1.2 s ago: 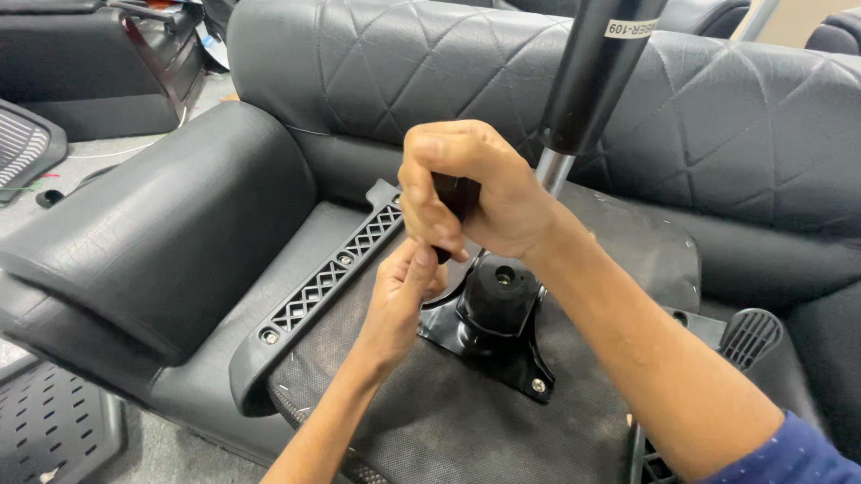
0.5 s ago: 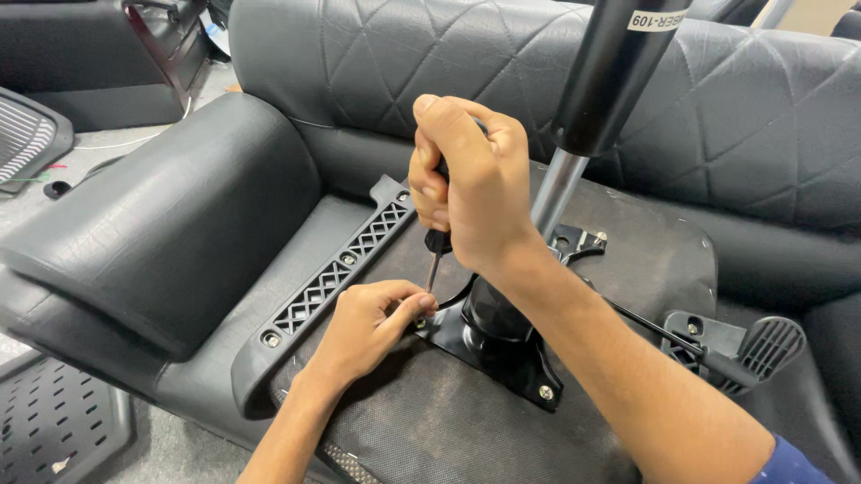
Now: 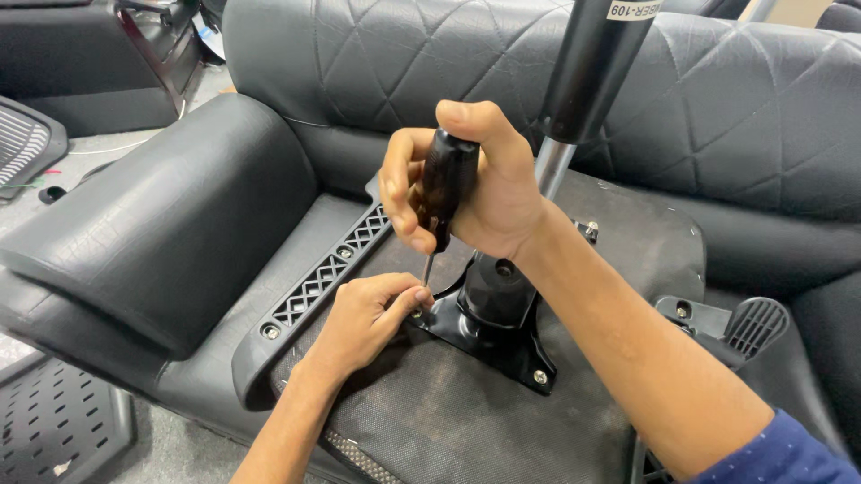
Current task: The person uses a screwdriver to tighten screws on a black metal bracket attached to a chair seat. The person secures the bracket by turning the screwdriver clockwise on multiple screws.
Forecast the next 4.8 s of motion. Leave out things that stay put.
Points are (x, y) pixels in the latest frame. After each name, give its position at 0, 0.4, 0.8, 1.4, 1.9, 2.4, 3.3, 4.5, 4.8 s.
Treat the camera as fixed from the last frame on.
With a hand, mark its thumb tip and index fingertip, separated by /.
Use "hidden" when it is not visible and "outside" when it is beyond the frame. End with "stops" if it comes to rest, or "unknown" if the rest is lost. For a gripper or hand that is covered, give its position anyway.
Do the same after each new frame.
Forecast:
black-handled screwdriver: (437, 222) (437, 210) (447, 227) (433, 211) (431, 216) (424, 220) (418, 219) outside (850, 181)
left hand: (424, 291)/(428, 297) (422, 287)/(428, 299) (423, 292)/(426, 299) (421, 287)/(424, 296) (422, 290)/(425, 298) (421, 297)/(423, 292) (421, 298)/(424, 297) (610, 184)/(584, 188) (517, 130)/(519, 160)
right hand: (441, 90)/(417, 190) (455, 81)/(429, 168) (470, 95)/(450, 194) (450, 81)/(428, 172) (469, 88)/(429, 171) (456, 98)/(412, 176) (443, 96)/(415, 156) (827, 188)/(794, 201) (784, 187)/(785, 173)

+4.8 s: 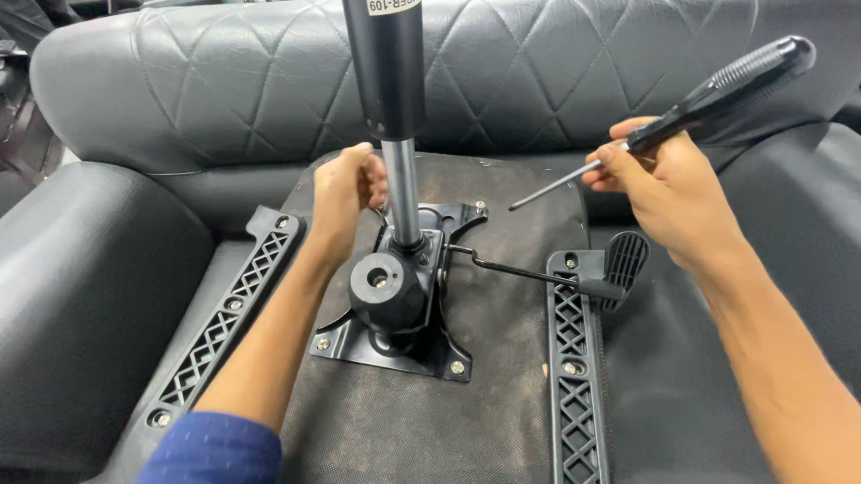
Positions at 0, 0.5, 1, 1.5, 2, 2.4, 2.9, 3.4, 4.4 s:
black-handled screwdriver: (659, 132) (531, 105) (505, 99) (494, 101) (503, 91) (498, 89) (478, 98) (467, 101) (480, 93)
left hand: (367, 144)/(379, 174) (474, 199)/(482, 192) (476, 216)/(480, 205) (477, 210)/(478, 201) (483, 204)/(481, 196) (489, 149)/(486, 138) (480, 161)/(476, 156) (477, 170)/(475, 160) (480, 175)/(485, 169)
right hand: (610, 148)/(612, 134) (514, 133)/(517, 94) (491, 128)/(497, 99) (482, 131)/(498, 103) (486, 102)/(485, 97) (477, 105)/(482, 100) (475, 103)/(472, 97) (460, 113)/(464, 97) (468, 112)/(465, 93)

